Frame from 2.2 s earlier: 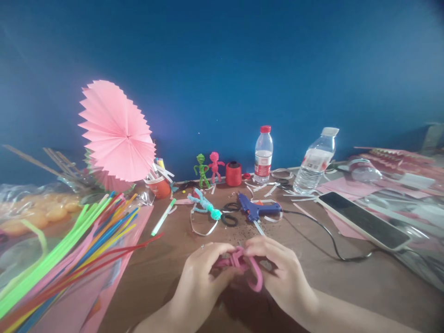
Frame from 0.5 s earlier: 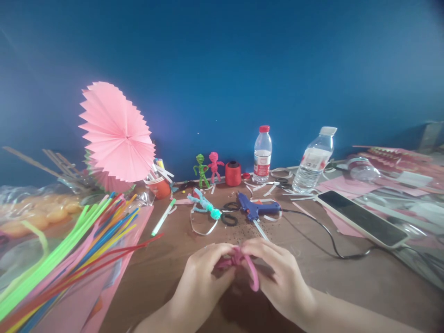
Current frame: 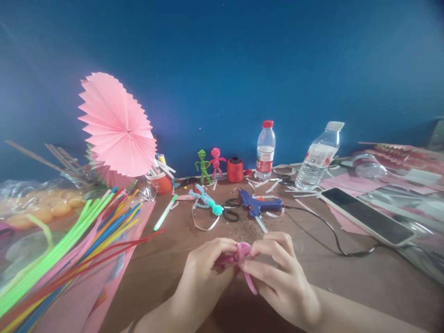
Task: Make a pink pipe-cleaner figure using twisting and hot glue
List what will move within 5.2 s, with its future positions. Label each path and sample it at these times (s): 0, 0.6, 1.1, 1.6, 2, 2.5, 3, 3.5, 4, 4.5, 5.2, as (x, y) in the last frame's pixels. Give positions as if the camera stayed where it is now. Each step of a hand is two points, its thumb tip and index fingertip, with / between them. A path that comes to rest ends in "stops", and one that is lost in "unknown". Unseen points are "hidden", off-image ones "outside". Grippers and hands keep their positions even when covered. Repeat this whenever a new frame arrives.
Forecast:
pink pipe-cleaner figure: (241, 254) (238, 248) (233, 238) (236, 237) (236, 240) (238, 246) (237, 247) (237, 246) (236, 247) stops
left hand: (234, 260)/(244, 257) (238, 254)/(244, 246) (231, 241)/(229, 232) (233, 239)/(232, 229) (242, 248)/(238, 234) (237, 252)/(244, 244) (230, 254)/(235, 237) (231, 252)/(237, 248) (232, 254)/(234, 247) (233, 255)/(235, 246) (235, 256)/(238, 245)
right hand: (253, 262)/(242, 271) (248, 267)/(239, 263) (246, 256)/(244, 260) (241, 244)/(241, 246) (243, 249)/(245, 248) (243, 253)/(242, 236) (246, 250)/(244, 235) (243, 248)/(245, 233) (241, 248)/(238, 235) (243, 250)/(238, 239) (247, 252)/(241, 249)

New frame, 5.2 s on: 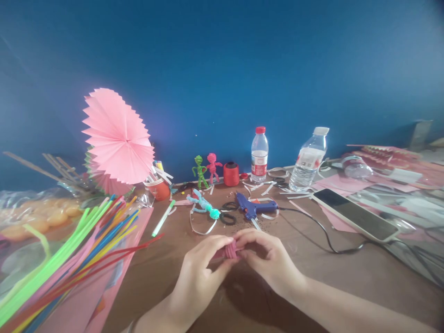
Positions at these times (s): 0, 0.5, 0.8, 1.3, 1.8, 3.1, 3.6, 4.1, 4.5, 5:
pink pipe-cleaner figure: (230, 251) (231, 251) (233, 251) (231, 251) (230, 251) (232, 252) (231, 250) (232, 253) (235, 257) (235, 258)
left hand: (232, 258)/(234, 247) (231, 259)/(230, 237) (234, 258)/(237, 253) (233, 258)/(233, 254) (232, 259)/(235, 241) (231, 259)/(234, 250) (231, 259)/(234, 246) (230, 262)/(235, 250) (228, 269)/(234, 263) (231, 270)/(235, 262)
right hand: (243, 253)/(237, 250) (244, 253)/(239, 249) (243, 252)/(237, 239) (242, 252)/(235, 242) (244, 253)/(235, 247) (241, 252)/(241, 243) (256, 229)/(247, 219) (264, 212)/(250, 202) (261, 209)/(252, 201) (261, 201)/(254, 207)

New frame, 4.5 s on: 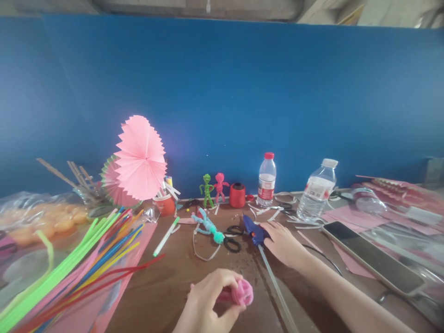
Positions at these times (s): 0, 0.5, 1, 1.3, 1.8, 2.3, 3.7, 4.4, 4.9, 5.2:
pink pipe-cleaner figure: (241, 293) (242, 294) (242, 295) (242, 295) (242, 295) (243, 295) (241, 292) (218, 261) (220, 265) (222, 265)
blue hot glue gun: (256, 232) (259, 228) (259, 232) (260, 244) (262, 237) (259, 238) (270, 211) (259, 249) (260, 250) (266, 249)
left hand: (233, 306)/(241, 301) (236, 308)/(242, 300) (236, 308)/(242, 303) (235, 307)/(242, 301) (236, 309)/(243, 301) (236, 308)/(242, 300) (234, 306)/(243, 300) (218, 270)/(222, 255) (222, 272)/(227, 260) (224, 273)/(227, 266)
right hand: (269, 237)/(259, 226) (270, 229)/(262, 233) (272, 232)/(262, 224) (269, 230)/(264, 228) (271, 222)/(272, 228) (266, 222)/(270, 230) (277, 217)/(267, 224) (259, 259)/(257, 255) (259, 261)/(257, 250) (263, 262)/(258, 254)

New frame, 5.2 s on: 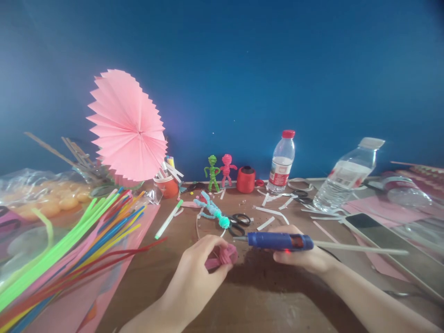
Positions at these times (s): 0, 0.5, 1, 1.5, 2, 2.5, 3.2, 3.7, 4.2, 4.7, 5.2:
pink pipe-cleaner figure: (226, 255) (230, 260) (239, 276) (241, 278) (237, 270) (225, 255) (225, 255) (224, 256) (225, 256) (226, 258) (228, 260)
blue hot glue gun: (279, 242) (282, 224) (264, 245) (264, 239) (269, 235) (271, 240) stops
left hand: (228, 264)/(232, 257) (231, 266)/(231, 253) (238, 284)/(241, 271) (238, 287)/(244, 278) (237, 274)/(232, 271) (226, 259)/(222, 255) (226, 262)/(222, 256) (226, 262)/(222, 256) (224, 262)/(223, 258) (226, 264)/(227, 258) (227, 265)/(227, 258)
right hand: (274, 256)/(268, 246) (261, 250)/(261, 234) (246, 279)/(250, 250) (246, 263)/(252, 254) (257, 245)/(251, 240) (273, 254)/(265, 244) (269, 255)/(264, 238) (268, 255)/(264, 241) (268, 256)/(266, 248) stops

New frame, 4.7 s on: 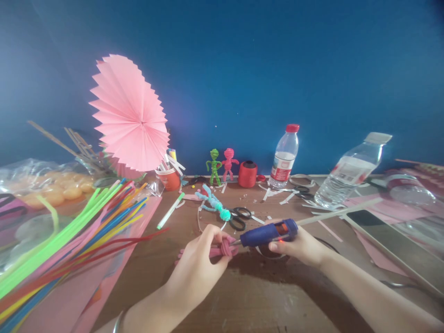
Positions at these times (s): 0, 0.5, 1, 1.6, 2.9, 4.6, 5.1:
blue hot glue gun: (269, 234) (269, 234) (269, 234) (269, 233) (272, 236) (289, 194) (294, 205)
right hand: (267, 247)/(264, 240) (267, 248)/(264, 241) (267, 246)/(264, 239) (266, 246)/(265, 239) (273, 248)/(266, 230) (284, 203)/(284, 200) (281, 216)/(280, 212)

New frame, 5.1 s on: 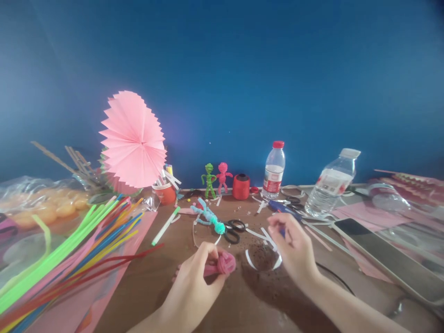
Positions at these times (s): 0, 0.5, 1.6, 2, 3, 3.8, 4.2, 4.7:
pink pipe-cleaner figure: (225, 264) (232, 276) (233, 282) stops
left hand: (223, 270)/(222, 267) (223, 282)/(232, 277) (225, 289)/(231, 286) (227, 289)/(229, 286) (225, 287)/(233, 285) stops
right hand: (273, 227)/(271, 224) (240, 261)/(237, 270) (238, 275)/(240, 282) (238, 277)/(239, 282) (233, 278)/(239, 279) stops

